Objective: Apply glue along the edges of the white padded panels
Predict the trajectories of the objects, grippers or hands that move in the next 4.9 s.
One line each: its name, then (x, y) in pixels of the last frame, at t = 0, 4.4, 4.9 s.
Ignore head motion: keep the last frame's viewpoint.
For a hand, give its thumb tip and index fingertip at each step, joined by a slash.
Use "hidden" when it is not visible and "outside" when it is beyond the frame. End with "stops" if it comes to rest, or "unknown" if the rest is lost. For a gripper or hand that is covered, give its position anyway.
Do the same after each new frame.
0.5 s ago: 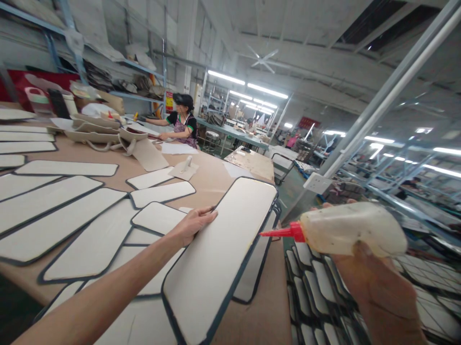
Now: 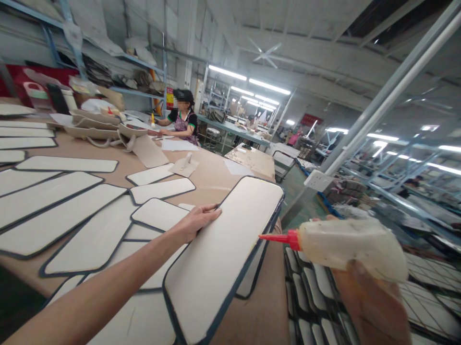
translucent glue bottle with red nozzle: (347, 247) (408, 276) (412, 274)
white padded panel with dark edging: (223, 254) (270, 251) (284, 266)
left hand: (226, 211)/(226, 207) (265, 233)/(261, 217) (284, 247)/(278, 226)
right hand: (347, 250)/(358, 220) (427, 299)/(433, 266) (419, 293)/(432, 266)

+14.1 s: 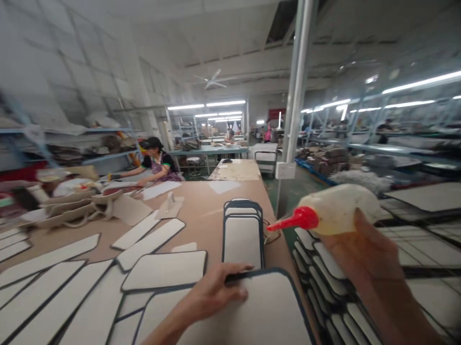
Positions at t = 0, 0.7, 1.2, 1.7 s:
translucent glue bottle with red nozzle: (337, 210) (338, 234) (347, 247) (361, 270)
white padded panel with dark edging: (241, 316) (203, 308) (209, 310) (202, 322)
left hand: (248, 295)/(257, 272) (218, 270)/(230, 255) (217, 273)/(231, 259) (218, 270)/(231, 264)
right hand: (364, 207)/(349, 191) (356, 234)/(341, 211) (361, 254)/(341, 221) (379, 277)/(344, 235)

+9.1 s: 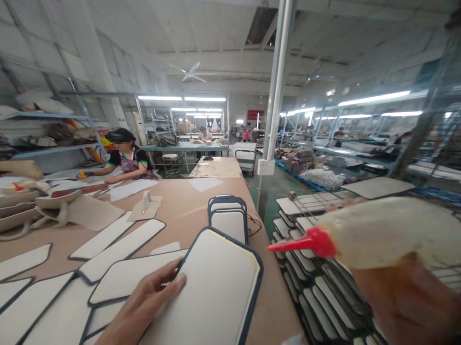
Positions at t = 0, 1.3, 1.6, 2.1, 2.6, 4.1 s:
translucent glue bottle with red nozzle: hidden outside outside outside (364, 255) (339, 265)
white padded panel with dark edging: (209, 297) outside outside outside outside outside
left hand: (190, 273)/(196, 257) (175, 338)/(194, 290) (177, 335)/(195, 289) (189, 328)/(202, 289) (183, 306)/(193, 283) (183, 302)/(193, 280)

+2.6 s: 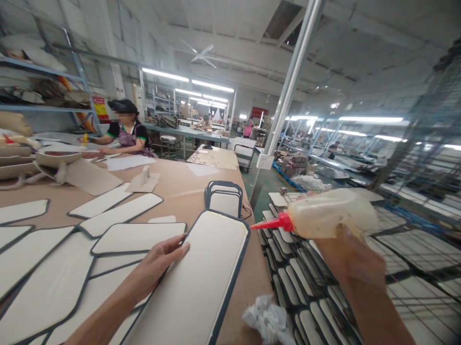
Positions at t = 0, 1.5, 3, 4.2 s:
translucent glue bottle with red nozzle: (329, 215) (312, 224) (337, 273) (274, 244)
white padded panel with dark edging: (198, 283) (197, 276) (232, 296) (217, 249)
left hand: (193, 246)/(198, 236) (192, 243)/(198, 234) (226, 258)/(222, 250) (207, 229)/(196, 218)
right hand: (333, 219)/(331, 196) (314, 226)/(315, 204) (347, 271)/(336, 260) (281, 241)/(278, 239)

